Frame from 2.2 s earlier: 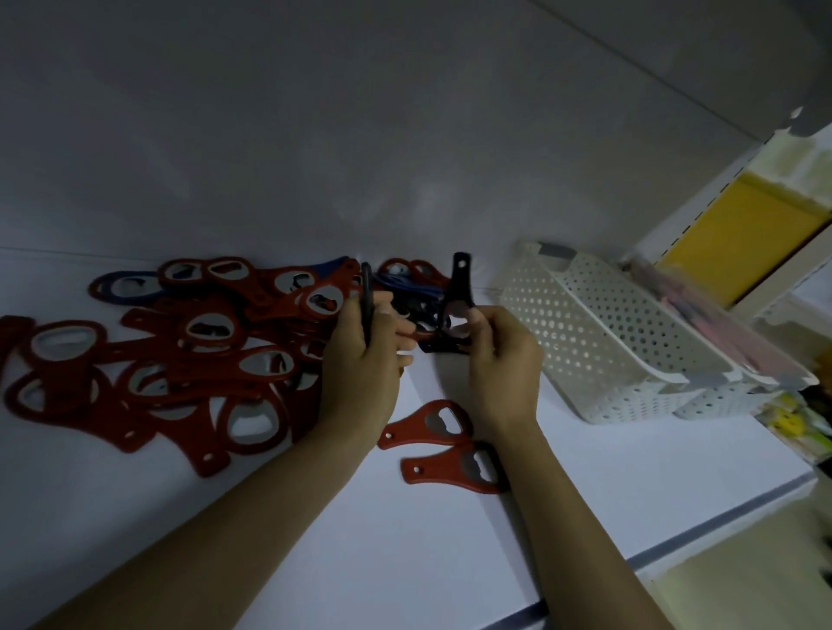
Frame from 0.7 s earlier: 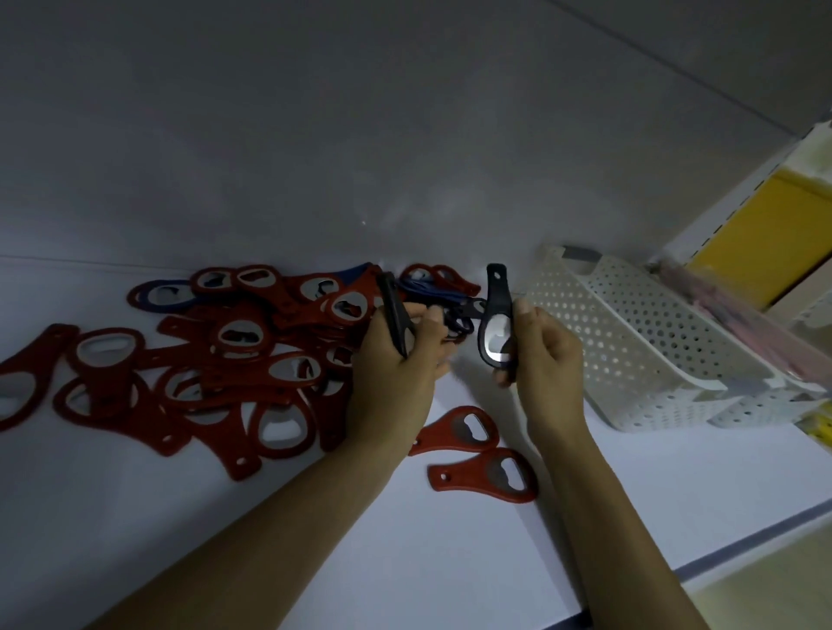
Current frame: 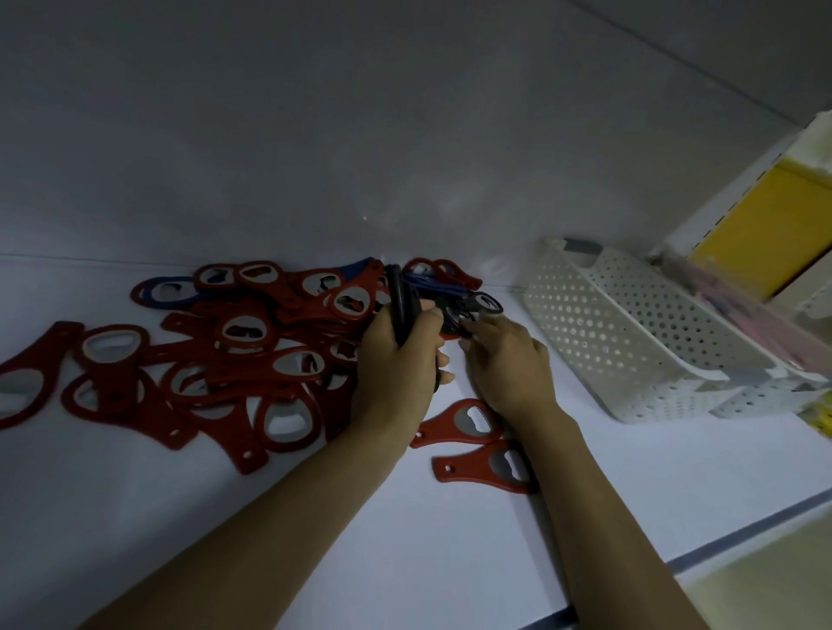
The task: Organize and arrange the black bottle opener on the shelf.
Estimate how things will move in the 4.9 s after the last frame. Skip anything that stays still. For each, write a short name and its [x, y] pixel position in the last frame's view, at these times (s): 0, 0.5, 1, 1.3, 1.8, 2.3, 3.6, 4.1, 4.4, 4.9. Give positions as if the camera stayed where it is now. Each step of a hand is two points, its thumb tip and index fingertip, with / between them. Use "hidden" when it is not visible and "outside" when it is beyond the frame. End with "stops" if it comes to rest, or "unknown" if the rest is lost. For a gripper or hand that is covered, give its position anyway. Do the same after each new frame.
first stack of black bottle openers: [402, 305] [381, 300] [381, 299] [388, 298] [388, 300] [403, 304] [439, 319] hidden hidden outside
left hand: [432, 309]/[436, 308] [407, 285]/[410, 289] [414, 311]/[412, 288] [414, 303]/[419, 288] [423, 291]/[408, 275] [442, 302]/[420, 283] unknown
right hand: [468, 337]/[463, 317] [489, 314]/[472, 325] [474, 336]/[487, 290] [476, 315]/[483, 300] [436, 291]/[421, 302] [457, 287]/[438, 317] [399, 289]/[396, 314] outside unknown

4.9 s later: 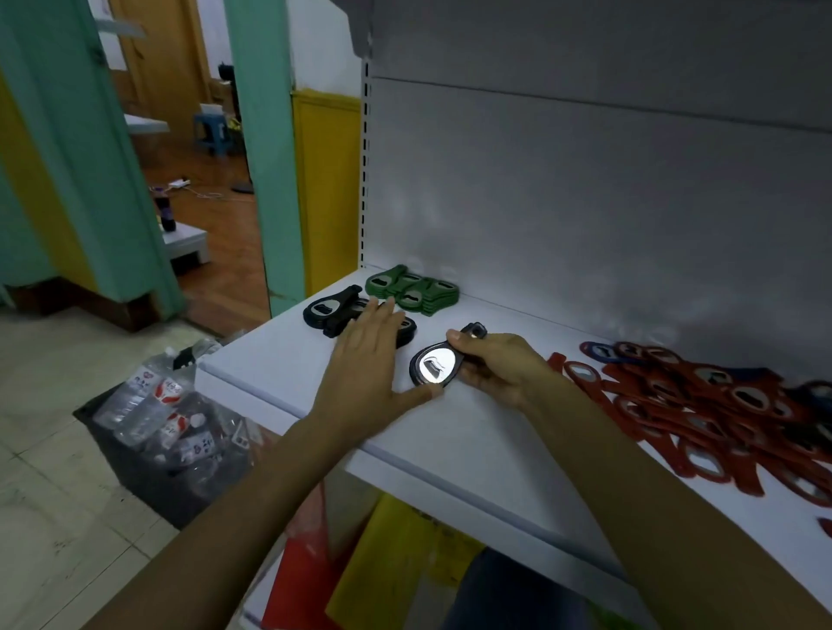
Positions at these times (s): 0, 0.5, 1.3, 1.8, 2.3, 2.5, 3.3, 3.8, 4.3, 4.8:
first stack of black bottle openers: [442, 360] [419, 351] [406, 341] stops
second stack of black bottle openers: hidden hidden hidden hidden hidden hidden [814, 403] [803, 436] [811, 438] [770, 411]
left hand: [440, 383]/[403, 308] [414, 369]/[411, 320] [593, 388]/[602, 344] [825, 447]/[817, 403] [827, 448]/[814, 401] [824, 447]/[809, 390] [823, 403]/outside [813, 413]/[826, 420] [827, 432]/outside [784, 396]/[787, 388]
right hand: [443, 335]/[448, 345] [408, 327]/[428, 338] [627, 368]/[623, 375] outside [827, 439]/[816, 415] [831, 434]/[817, 414] outside outside outside outside

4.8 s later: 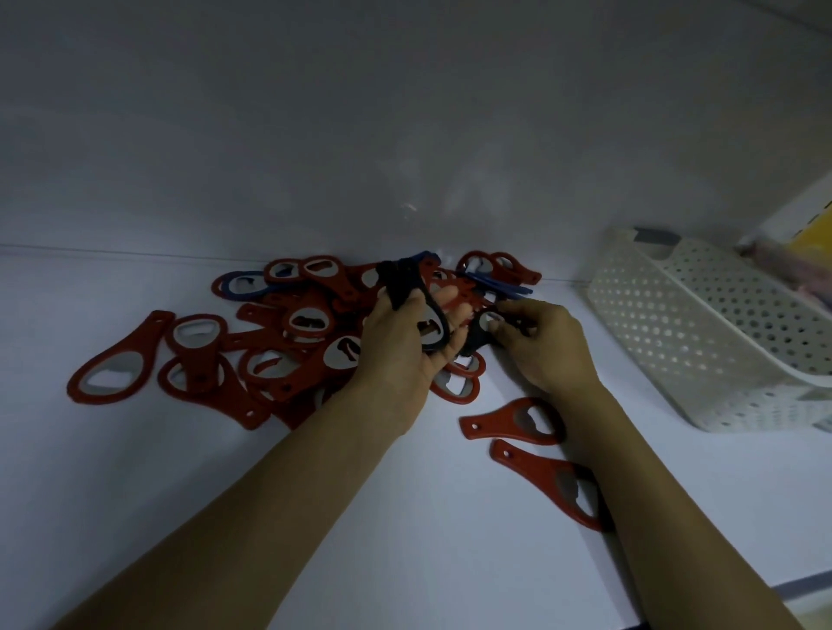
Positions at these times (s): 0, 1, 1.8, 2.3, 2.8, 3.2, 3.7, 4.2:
second stack of black bottle openers: [419, 309] [434, 306] [430, 307] [260, 224] [186, 267] [191, 265] [143, 242] [119, 252]
pile of red bottle openers: [307, 338] [307, 338] [307, 338] [350, 338] [341, 336] [376, 333] [419, 324] [458, 335]
left hand: [424, 289]/[431, 275] [446, 310]/[444, 282] [432, 285]/[443, 280] [257, 191]/[281, 191] [186, 259]/[205, 255] [192, 257]/[208, 257] [147, 248]/[156, 234] [131, 251]/[143, 234]
right hand: [491, 318]/[488, 308] [513, 292]/[496, 293] [516, 296]/[520, 313] [452, 295]/[448, 266] [413, 321]/[417, 273] [450, 318]/[458, 289] [186, 355]/[192, 291] [380, 328]/[393, 294]

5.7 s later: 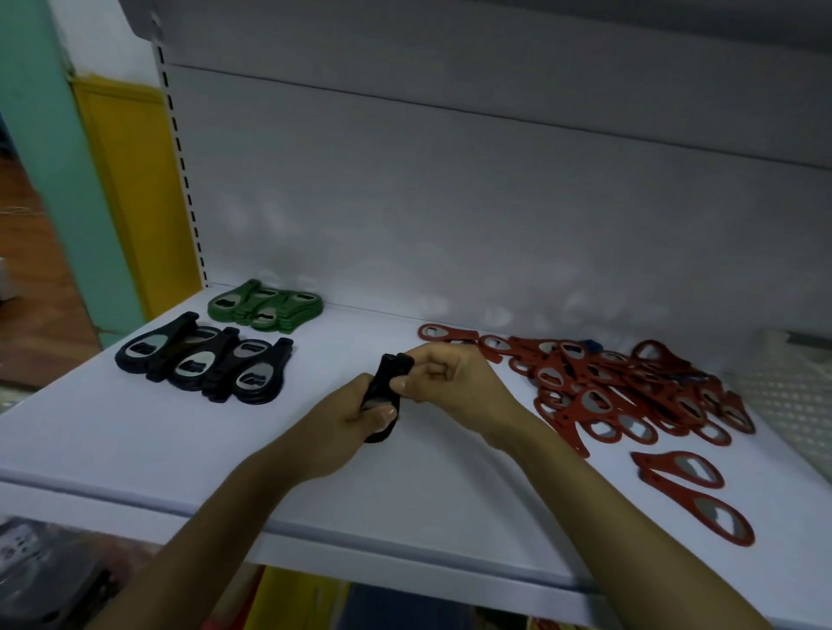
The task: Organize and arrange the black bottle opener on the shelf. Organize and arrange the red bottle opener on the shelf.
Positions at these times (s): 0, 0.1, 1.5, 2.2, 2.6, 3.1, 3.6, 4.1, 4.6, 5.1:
second stack of black bottle openers: [383, 394] [370, 389] [298, 375] stops
stack of red bottle openers: hidden hidden hidden hidden hidden [418, 368] [449, 357] [463, 335] [475, 318] [510, 351]
left hand: [388, 407]/[392, 403] [379, 402]/[376, 399] [287, 403]/[290, 376] [284, 404]/[287, 377] [290, 405]/[289, 363] [449, 401]/[430, 381] [463, 365]/[441, 337] [460, 338]/[456, 333] [476, 317]/[488, 312] [521, 350]/[521, 345]
right hand: [394, 386]/[391, 370] [381, 386]/[379, 371] [329, 383]/[319, 384] [326, 385]/[311, 354] [361, 379]/[351, 355] [484, 387]/[490, 391] [507, 372]/[508, 382] [514, 358]/[502, 364] [529, 341]/[523, 341] [535, 335]/[533, 333]

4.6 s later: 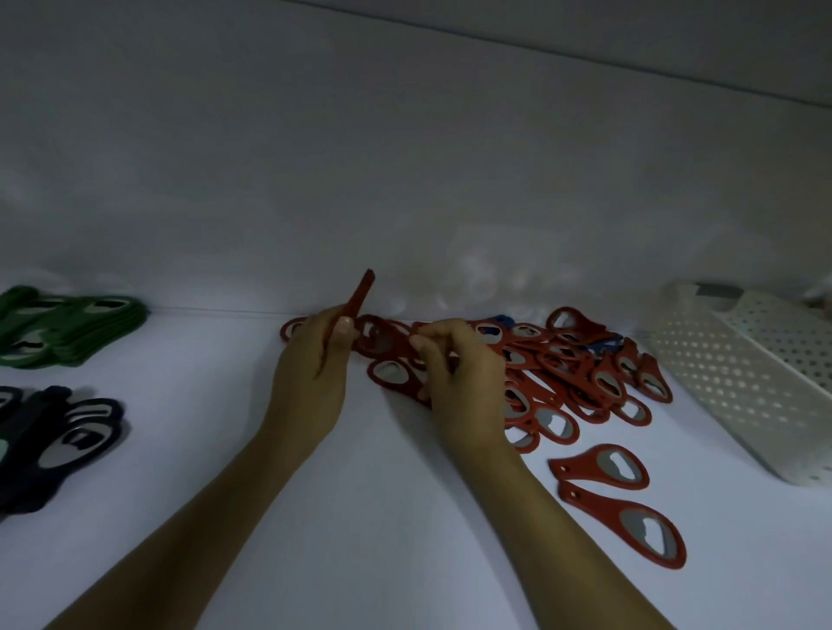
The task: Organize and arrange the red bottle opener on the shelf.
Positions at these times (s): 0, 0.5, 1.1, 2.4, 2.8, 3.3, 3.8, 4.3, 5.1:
stack of red bottle openers: [345, 316] [394, 355] [360, 326] [370, 332] [397, 348] [260, 312] [297, 309] [308, 320] [305, 311]
left hand: [344, 315]/[364, 303] [405, 357]/[411, 343] [370, 329]/[367, 322] [389, 345]/[391, 312] [414, 373]/[429, 351] [270, 301]/[298, 311] [306, 297]/[333, 313] [330, 312]/[323, 297] [333, 306]/[340, 309]
right hand: [419, 337]/[413, 338] [424, 331]/[421, 329] [399, 370]/[409, 365] [405, 354]/[395, 337] [392, 333]/[391, 355] [323, 347]/[326, 331] [420, 321]/[414, 301] [368, 357]/[367, 347] [377, 355]/[389, 373]

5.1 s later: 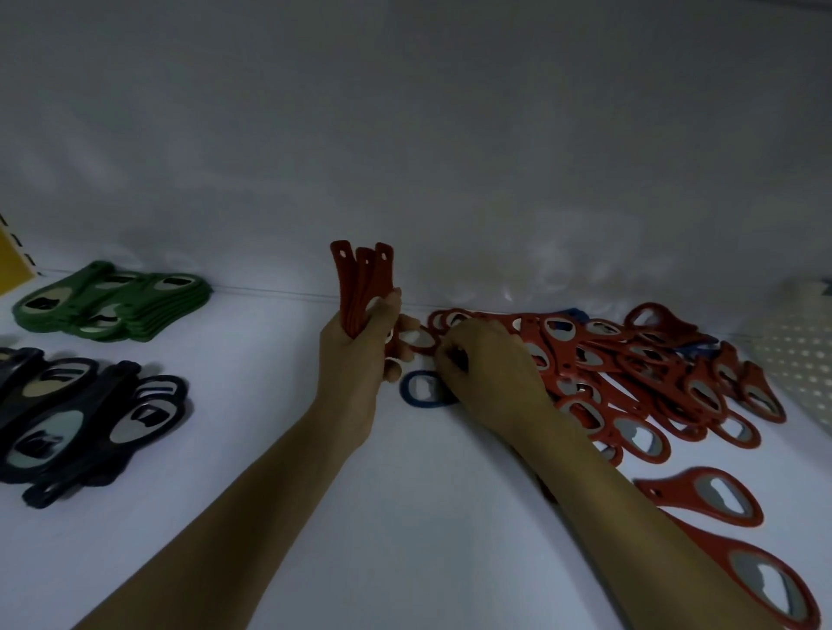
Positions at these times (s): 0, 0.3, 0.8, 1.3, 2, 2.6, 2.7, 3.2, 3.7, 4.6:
stack of red bottle openers: [367, 296] [398, 307] [397, 302] [419, 314] [458, 357] outside outside outside outside outside
left hand: [397, 292]/[402, 295] [413, 299]/[418, 293] [419, 301]/[418, 282] [454, 334]/[444, 296] [460, 381]/[455, 378] [292, 602]/[295, 615] [281, 603]/[281, 606] [262, 542]/[233, 482] [281, 556]/[240, 452] outside
right hand: [438, 346]/[450, 366] [450, 352]/[442, 338] [485, 302]/[484, 303] [451, 312]/[460, 313] [425, 329]/[441, 374] [180, 530]/[168, 541] [162, 549]/[155, 550] [75, 486]/[115, 468] [117, 485]/[122, 496] outside

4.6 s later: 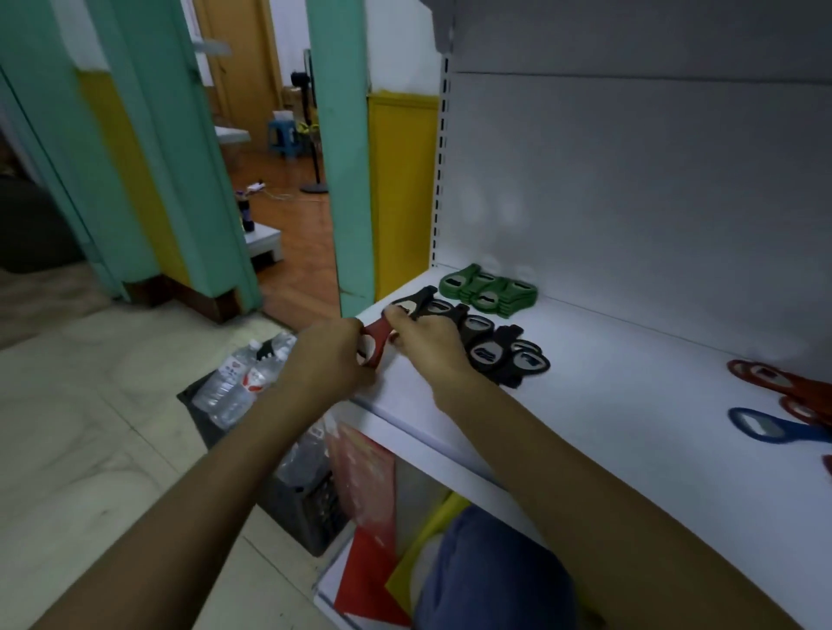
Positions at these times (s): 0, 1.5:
left hand: [368, 369]/[358, 346] [663, 435]/[664, 371]
right hand: [385, 309]/[389, 329] [668, 397]/[660, 379]

